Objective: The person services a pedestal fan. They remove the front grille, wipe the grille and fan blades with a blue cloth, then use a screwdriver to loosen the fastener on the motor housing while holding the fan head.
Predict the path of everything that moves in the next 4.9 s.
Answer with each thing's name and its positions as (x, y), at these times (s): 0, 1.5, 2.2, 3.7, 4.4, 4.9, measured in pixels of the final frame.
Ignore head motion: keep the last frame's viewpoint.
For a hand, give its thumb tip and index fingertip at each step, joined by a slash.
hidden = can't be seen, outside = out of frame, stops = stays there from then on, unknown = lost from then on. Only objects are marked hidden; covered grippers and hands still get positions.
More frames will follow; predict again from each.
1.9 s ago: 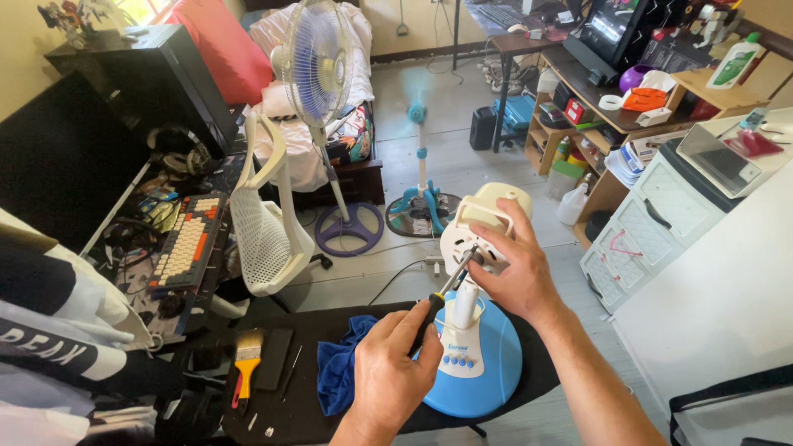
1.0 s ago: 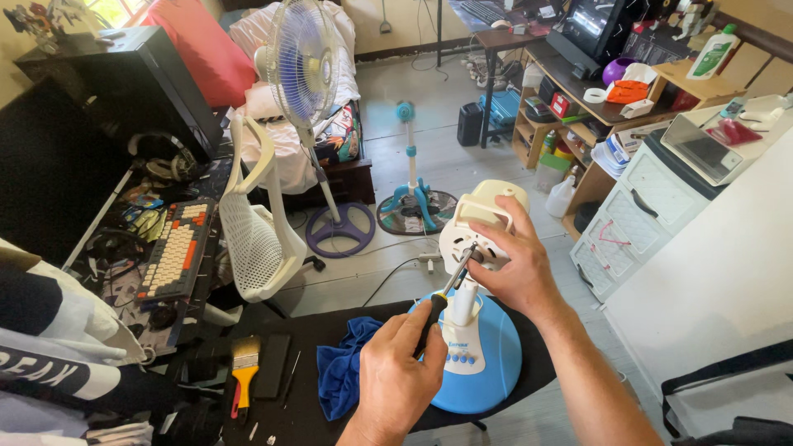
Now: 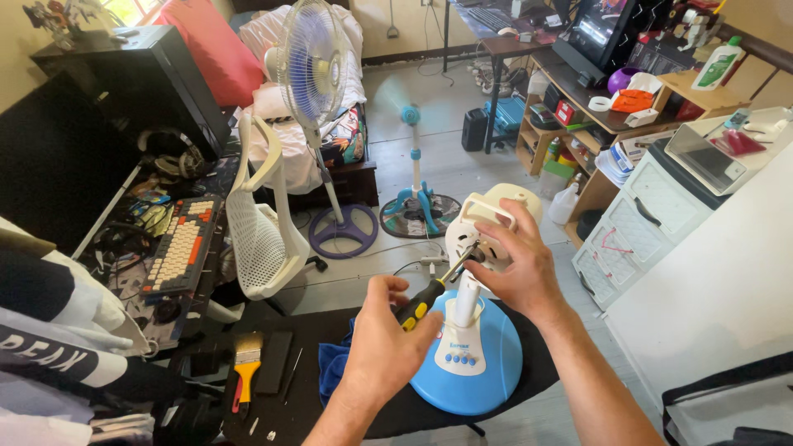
black and yellow screwdriver: (436, 287) (433, 294) (443, 294) (451, 302) stops
left hand: (426, 310)/(404, 286) (430, 318)/(406, 309) (435, 295)/(421, 314) (441, 297)/(455, 325) (455, 306)/(456, 322) (453, 309)/(453, 327)
right hand: (467, 267)/(478, 227) (500, 220)/(486, 202) (498, 228)/(493, 207) (505, 233)/(494, 227) (496, 263)/(483, 242) (492, 265)/(479, 247)

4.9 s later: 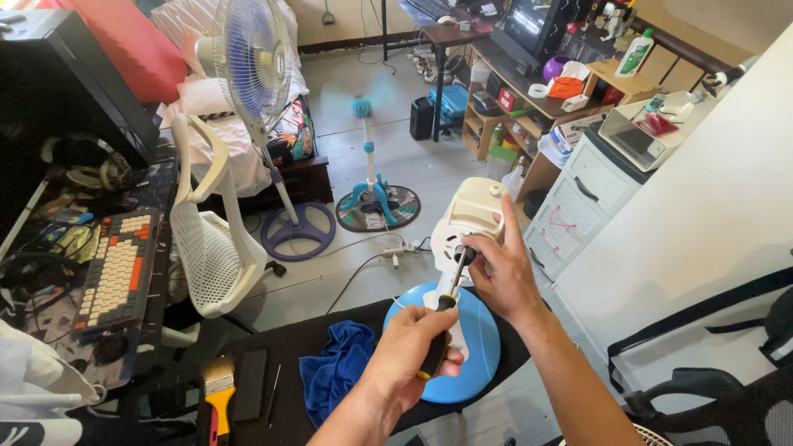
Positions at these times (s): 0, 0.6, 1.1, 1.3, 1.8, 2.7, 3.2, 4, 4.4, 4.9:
right hand: (476, 258)/(465, 242) (477, 250)/(471, 239) (475, 250)/(469, 240) (476, 251)/(469, 239) (475, 249)/(471, 240) (475, 249)/(470, 242) (474, 248)/(470, 241) (480, 250)/(471, 240) (479, 250)/(479, 231) (482, 250)/(492, 219)

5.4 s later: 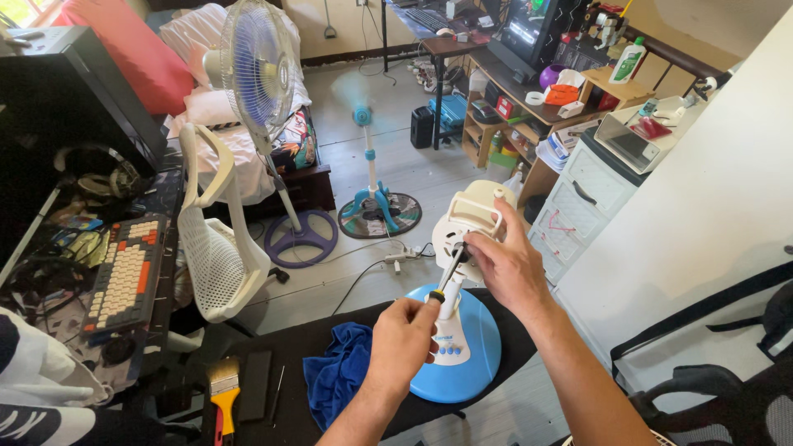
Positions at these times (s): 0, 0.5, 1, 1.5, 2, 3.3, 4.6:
black and yellow screwdriver: (436, 296) (434, 296) (436, 300) (435, 299) (432, 297) (425, 285) (427, 284)
left hand: (440, 306)/(433, 316) (431, 298)/(428, 321) (430, 294)/(432, 322) (429, 291)/(429, 317) (428, 294)/(427, 323) (431, 296)/(414, 301) (419, 283)/(412, 299)

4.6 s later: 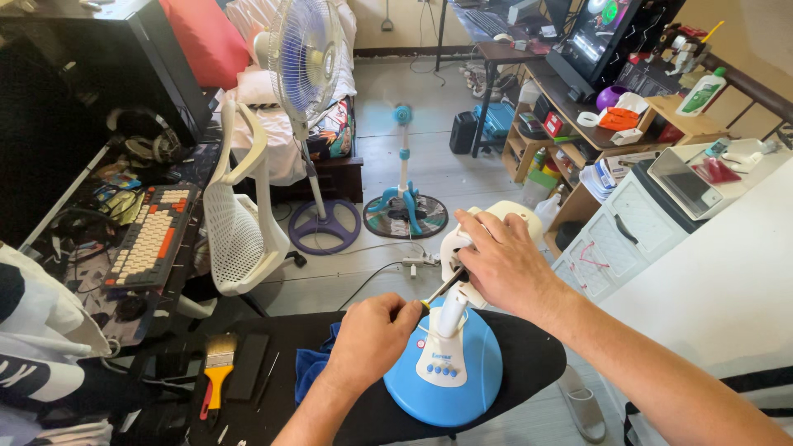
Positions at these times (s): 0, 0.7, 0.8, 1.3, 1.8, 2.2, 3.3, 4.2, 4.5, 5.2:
black and yellow screwdriver: (425, 305) (414, 306) (420, 307) (425, 311) (422, 314) (424, 311) (390, 337) (270, 390) (275, 394) (416, 303)
white fan with blue base: (454, 307) (452, 308) (453, 309) (454, 310) (451, 313) (452, 310) (449, 313) (469, 312) (483, 314) (461, 311)
left hand: (415, 303)/(407, 318) (422, 314)/(413, 326) (425, 313)/(418, 327) (430, 315)/(424, 329) (430, 316)/(426, 330) (430, 315)/(426, 329) (406, 346)/(397, 344) (274, 396)/(264, 395) (282, 394)/(272, 399) (428, 306)/(428, 294)
right hand: (471, 272)/(472, 260) (476, 261)/(470, 248) (477, 260)/(473, 250) (479, 269)/(477, 260) (483, 273)/(473, 269) (483, 278)/(481, 277) (480, 264)/(482, 266) (526, 280)/(519, 273) (551, 288)/(534, 278) (479, 284)/(472, 268)

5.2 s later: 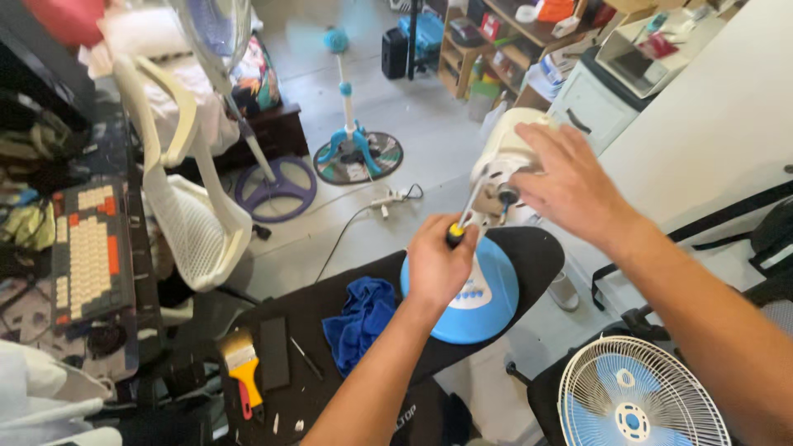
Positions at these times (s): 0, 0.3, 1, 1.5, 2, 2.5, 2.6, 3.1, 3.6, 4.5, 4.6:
black and yellow screwdriver: (456, 232) (502, 188) (516, 180) (520, 182) (471, 240) (315, 356) (310, 373) (309, 376) (291, 406) (354, 352) (352, 350)
blue cloth: (359, 321) (359, 321) (359, 321) (359, 321) (359, 321) (359, 321) (359, 321) (359, 321) (359, 321) (410, 351) (412, 350)
left hand: (471, 231)/(465, 219) (503, 189)/(498, 178) (504, 186)/(497, 178) (509, 186)/(503, 181) (479, 236)/(475, 235) (330, 344)/(324, 351) (322, 360)/(312, 369) (321, 365)/(315, 373) (302, 394)/(298, 399) (370, 365)/(349, 347) (366, 359)/(350, 342)
right hand: (523, 194)/(514, 179) (525, 192)/(516, 174) (507, 208)/(510, 184) (503, 204)/(511, 183) (483, 248)/(491, 226) (344, 333)/(344, 324) (335, 342)/(335, 336) (317, 352)/(320, 346) (297, 359)/(295, 348) (432, 348)/(434, 329) (433, 350)/(434, 328)

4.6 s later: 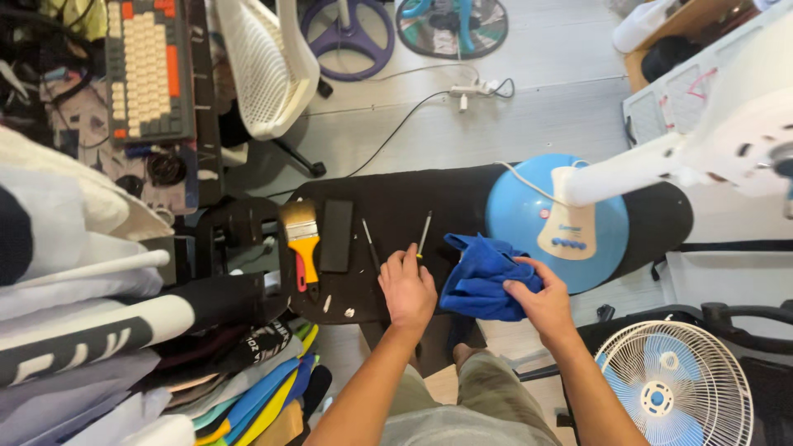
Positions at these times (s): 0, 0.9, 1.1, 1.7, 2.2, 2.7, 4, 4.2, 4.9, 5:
black and yellow screwdriver: (419, 256) outside stops
blue cloth: (484, 278) (611, 264) (633, 252) (620, 252) (517, 284) (514, 282) (573, 248) (569, 244) (578, 238) (578, 246)
left hand: (428, 267)/(415, 244) (596, 241)/(596, 232) (620, 239)/(621, 234) (473, 193)/(464, 168) (464, 228)/(460, 231) (454, 230)/(453, 229) (447, 196)/(457, 184) (449, 186)/(447, 173) (458, 167)/(447, 190) (479, 179)/(473, 204)
right hand: (505, 282)/(512, 259) (603, 275)/(634, 228) (574, 275)/(579, 259) (743, 241)/(699, 215) (576, 283)/(578, 305) (551, 293)/(544, 288) (683, 240)/(673, 227) (668, 263)/(675, 235) (673, 242)/(671, 236) (650, 242)/(643, 235)

